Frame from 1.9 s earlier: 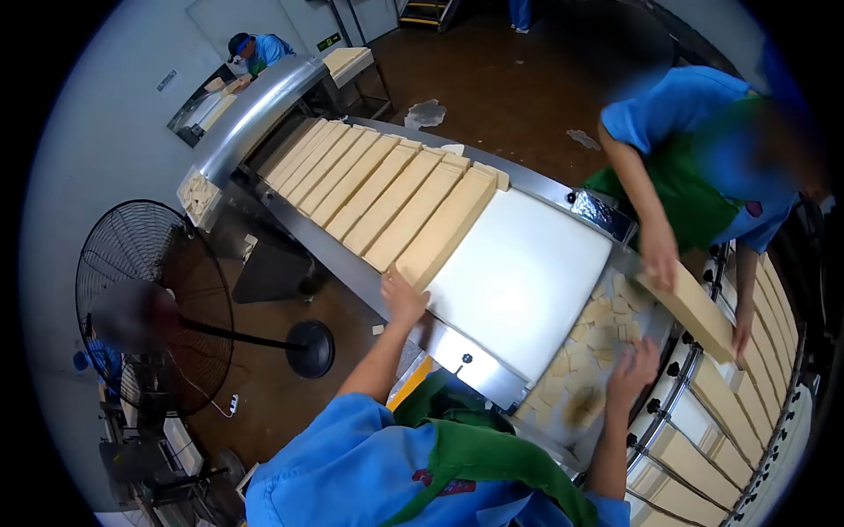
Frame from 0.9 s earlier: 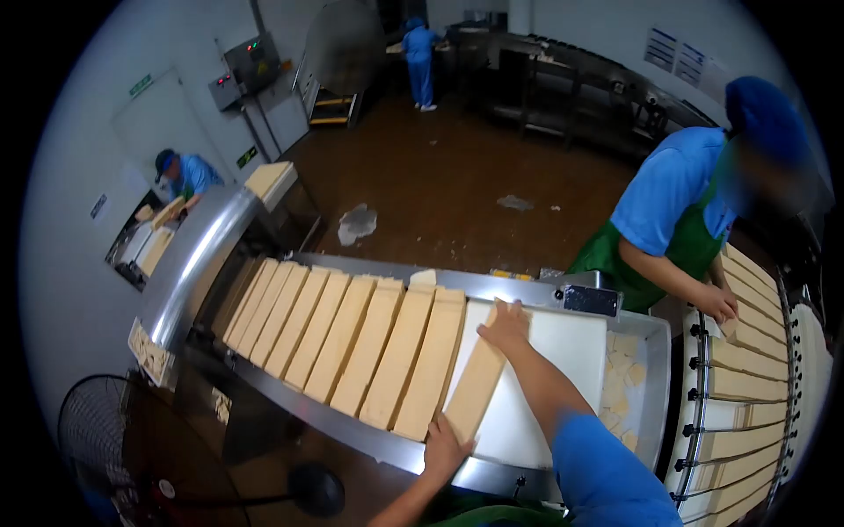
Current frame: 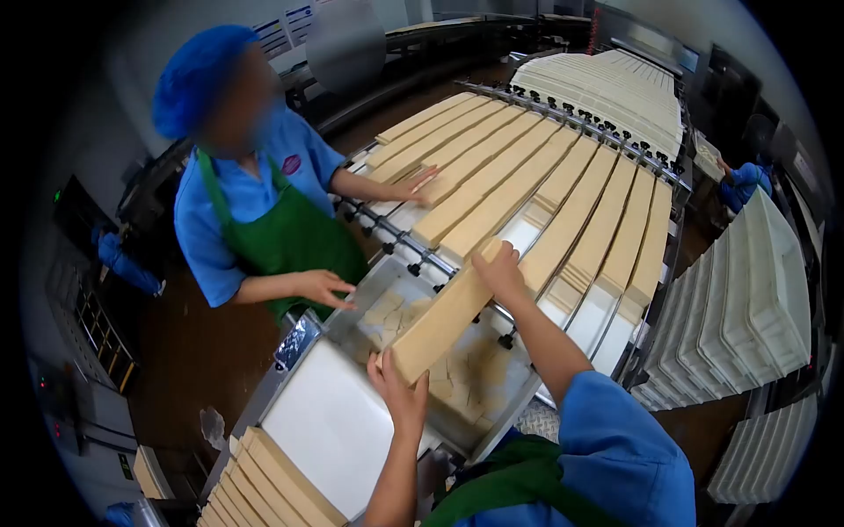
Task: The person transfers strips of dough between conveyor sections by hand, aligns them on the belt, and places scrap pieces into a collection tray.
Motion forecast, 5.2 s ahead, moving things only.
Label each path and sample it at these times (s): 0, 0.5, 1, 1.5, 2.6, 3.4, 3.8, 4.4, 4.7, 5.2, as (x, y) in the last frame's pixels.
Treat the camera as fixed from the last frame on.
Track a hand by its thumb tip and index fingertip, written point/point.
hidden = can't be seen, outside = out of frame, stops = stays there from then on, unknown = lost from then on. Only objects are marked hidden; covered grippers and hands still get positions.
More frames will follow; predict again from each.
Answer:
long stack of beige dough strips: (446, 314) (487, 262) (501, 250) (528, 220) stops
long stack of beige dough strips: (268, 491) (268, 491) (268, 491) (268, 491) (268, 491) (297, 474) (323, 449) (521, 366) (604, 374) (619, 345)
left hand: (422, 374)/(384, 350) (455, 317)/(431, 286) (473, 298)/(451, 270) (471, 285)/(457, 261) (347, 509)/(324, 521) (340, 502)/(315, 515) (353, 490)/(325, 491) (475, 427)/(477, 408) (561, 450)/(578, 442) (589, 425)/(609, 416)
right hand: (474, 256)/(501, 243) (519, 215)/(526, 222) (530, 208)/(536, 208) (472, 273)/(463, 263) (388, 412)/(379, 397) (258, 455)/(249, 429) (294, 414)/(298, 376) (571, 305)/(596, 296) (626, 317)/(634, 312) (633, 297)/(639, 287)

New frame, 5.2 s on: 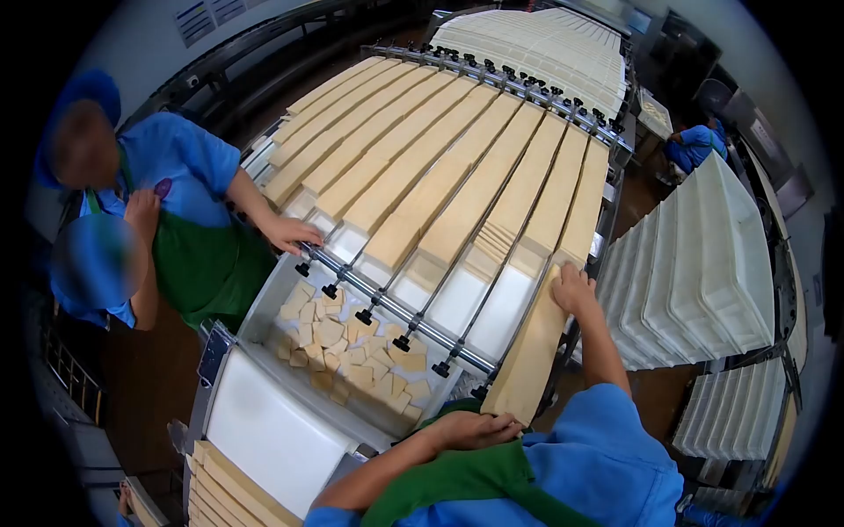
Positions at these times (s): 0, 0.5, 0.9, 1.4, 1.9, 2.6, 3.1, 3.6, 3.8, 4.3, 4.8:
long stack of beige dough strips: (534, 345) (553, 319) (565, 308) (563, 317) (553, 317) (549, 307) (552, 313) (553, 300) (547, 306) stops
long stack of beige dough strips: (231, 501) (231, 501) (231, 501) (231, 501) (231, 501) (231, 501) (231, 501) (231, 501) (231, 501) (231, 501) (252, 468)
small beige dough scrap: hidden (518, 396) (418, 386) hidden hidden hidden hidden hidden hidden hidden hidden
left hand: (500, 436)/(522, 428) (507, 410)/(523, 402) (422, 398)/(414, 387) (375, 432)/(373, 426) (376, 428)/(373, 425) (376, 428)/(372, 426) (376, 428)/(371, 425) (377, 429)/(373, 426) (377, 435)/(375, 428) (302, 508)/(286, 525) (300, 503)/(280, 517)
right hand: (556, 281)/(565, 266) (547, 357)/(549, 334) (520, 397)/(518, 394) (520, 398)/(515, 395) (508, 388)/(505, 383) (516, 375)/(508, 366) (513, 383)/(505, 376) (516, 365)/(510, 352) (493, 377)/(482, 364) (336, 436)/(318, 424) (229, 452)/(214, 431)

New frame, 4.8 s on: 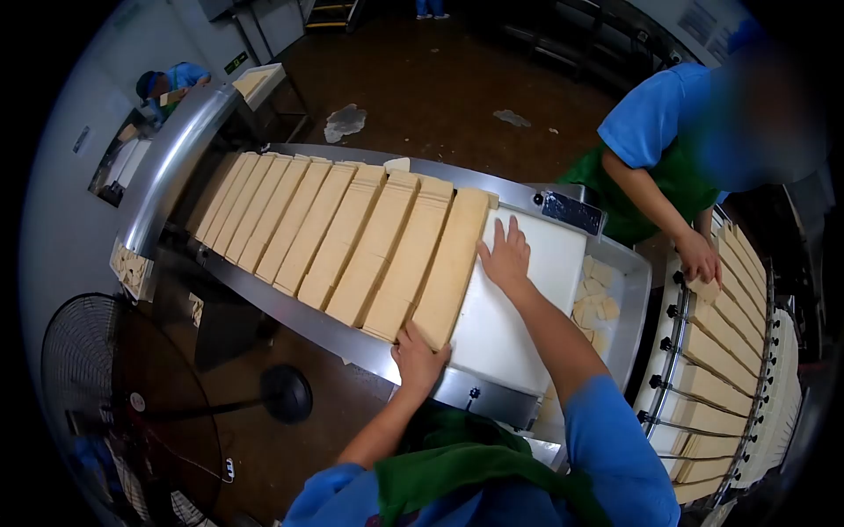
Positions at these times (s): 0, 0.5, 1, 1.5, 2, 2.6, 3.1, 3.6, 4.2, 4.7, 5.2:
long stack of beige dough strips: (450, 269) (460, 271) (619, 353) (670, 482) (678, 482) (664, 474) (684, 475) stops
long stack of beige dough strips: (373, 249) (373, 249) (373, 249) (373, 249) (373, 249) (373, 249) (373, 249) (373, 249) (373, 242) (372, 242) (551, 300)
small beige dough scrap: hidden hidden hidden (624, 486) (638, 485) (650, 459) (593, 400) hidden hidden hidden hidden
left hand: (446, 349)/(408, 322) (451, 347)/(417, 318) (533, 366)/(530, 332) (613, 493)/(644, 472) (632, 490)/(654, 476) (638, 463)/(662, 451) (587, 404)/(588, 396) (404, 338)/(379, 324) (372, 310)/(338, 290) (375, 308)/(341, 288) (480, 350)/(467, 316)
right hand: (479, 246)/(499, 222) (476, 220)/(502, 204) (626, 328)/(650, 337) (677, 468)/(672, 475) (682, 467)/(682, 470) (670, 459)/(684, 463) (669, 417)/(678, 409) (543, 397)/(540, 394) (415, 263)/(418, 243) (383, 196)/(403, 178) (557, 269)/(591, 273)

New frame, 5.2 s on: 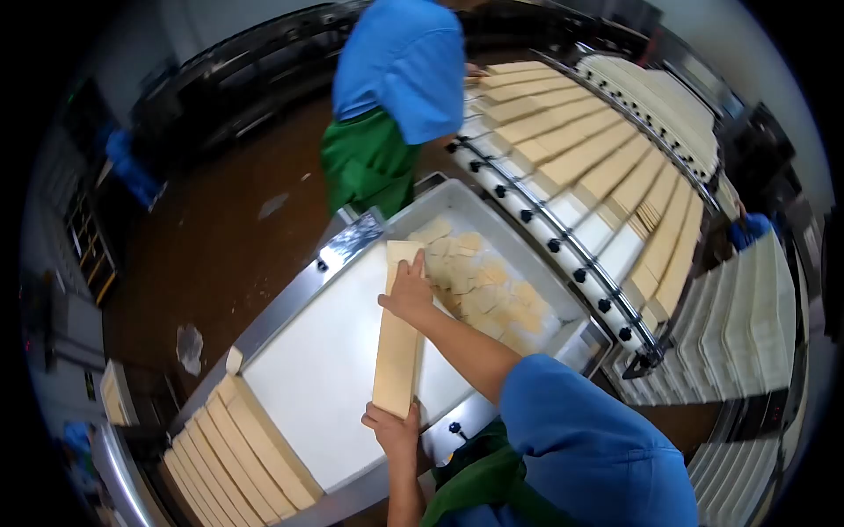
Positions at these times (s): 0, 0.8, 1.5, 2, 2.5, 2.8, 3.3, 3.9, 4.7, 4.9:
long stack of beige dough strips: (398, 332) (617, 263) (626, 250) (641, 232) stops
long stack of beige dough strips: (269, 441) (269, 441) (269, 441) (269, 441) (269, 441) (269, 441) (269, 441) (267, 438) (379, 347) (431, 329)
small beige dough scrap: hidden (602, 296) (614, 278) (606, 262) (529, 296) hidden hidden hidden hidden hidden
left hand: (414, 408)/(378, 402) (610, 308)/(602, 274) (619, 287)/(613, 259) (609, 275)/(603, 247) (532, 313)/(517, 291) (435, 377)/(430, 375) (320, 475)/(296, 498) (310, 472)/(285, 488) (411, 423)/(367, 417) (433, 393)/(390, 382)
right hand: (382, 299)/(407, 265) (635, 222)/(636, 228) (644, 218)/(654, 212) (620, 269)/(614, 260) (605, 267)/(599, 260) (545, 300)/(536, 296) (377, 365)/(374, 360) (242, 400)/(231, 376) (354, 315)/(370, 271) (431, 276)/(458, 246)

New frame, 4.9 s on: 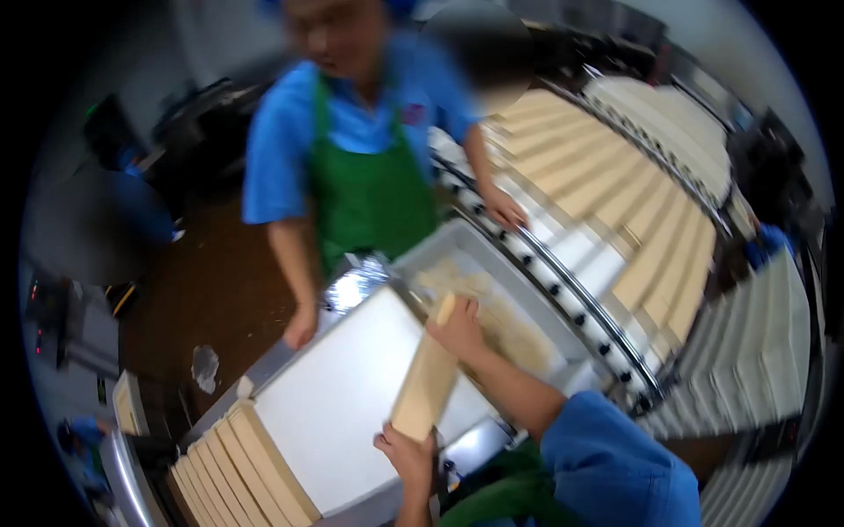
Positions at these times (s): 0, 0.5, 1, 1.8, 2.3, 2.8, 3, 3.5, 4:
long stack of beige dough strips: (429, 373) (593, 286) (615, 267) (645, 253) (637, 261) (641, 264) (648, 263) (622, 274) (626, 270)
left hand: (428, 432)/(388, 421) (560, 331)/(542, 291) (580, 317)/(559, 282) (535, 334)/(522, 313) (514, 396)/(514, 389) (511, 397)/(511, 389) (512, 398)/(511, 386) (510, 390)/(506, 398) (515, 404)/(511, 405)
right hand: (430, 323)/(458, 293) (610, 251)/(618, 254) (618, 242)/(623, 240) (589, 300)/(585, 290) (583, 302)/(583, 291) (582, 299)/(582, 288) (583, 300)/(584, 289) (580, 297)/(579, 285) (577, 298)/(577, 288)

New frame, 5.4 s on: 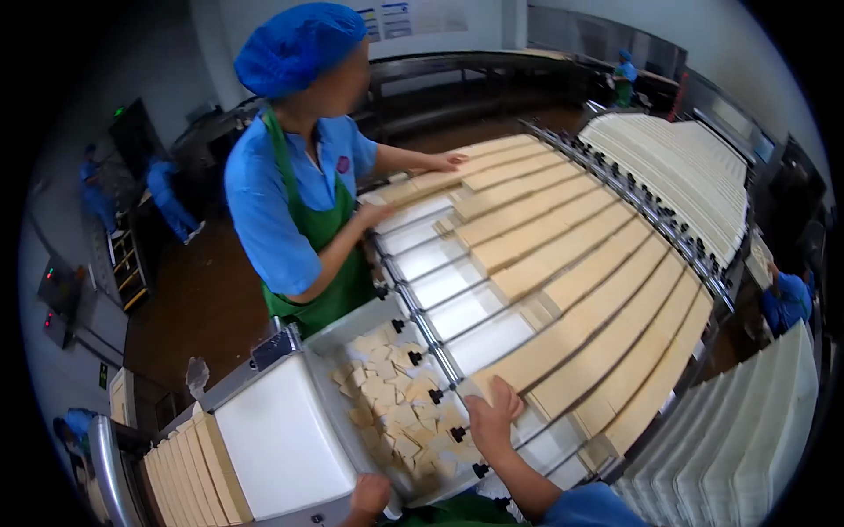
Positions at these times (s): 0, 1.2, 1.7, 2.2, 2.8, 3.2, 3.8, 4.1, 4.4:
long stack of beige dough strips: (527, 362) (554, 347) (547, 356) (530, 362) stops
long stack of beige dough strips: (179, 496) (179, 496) (179, 496) (179, 496) (187, 472) (189, 475) (265, 444) (298, 436) (387, 396)
left hand: (386, 487)/(383, 485) (396, 478)/(398, 474) (387, 489)/(386, 485) (224, 503)/(213, 512) (236, 492)/(219, 497) (242, 512)/(223, 509) (308, 496)/(283, 484) (310, 480)/(282, 461) (357, 434)/(328, 400)
right hand: (471, 406)/(467, 399) (493, 395)/(488, 384) (475, 401)/(470, 390) (323, 512)/(310, 512) (225, 462)/(215, 449) (196, 437)/(193, 414) (271, 399)/(287, 374) (323, 393)/(358, 371) (452, 339)/(489, 333)

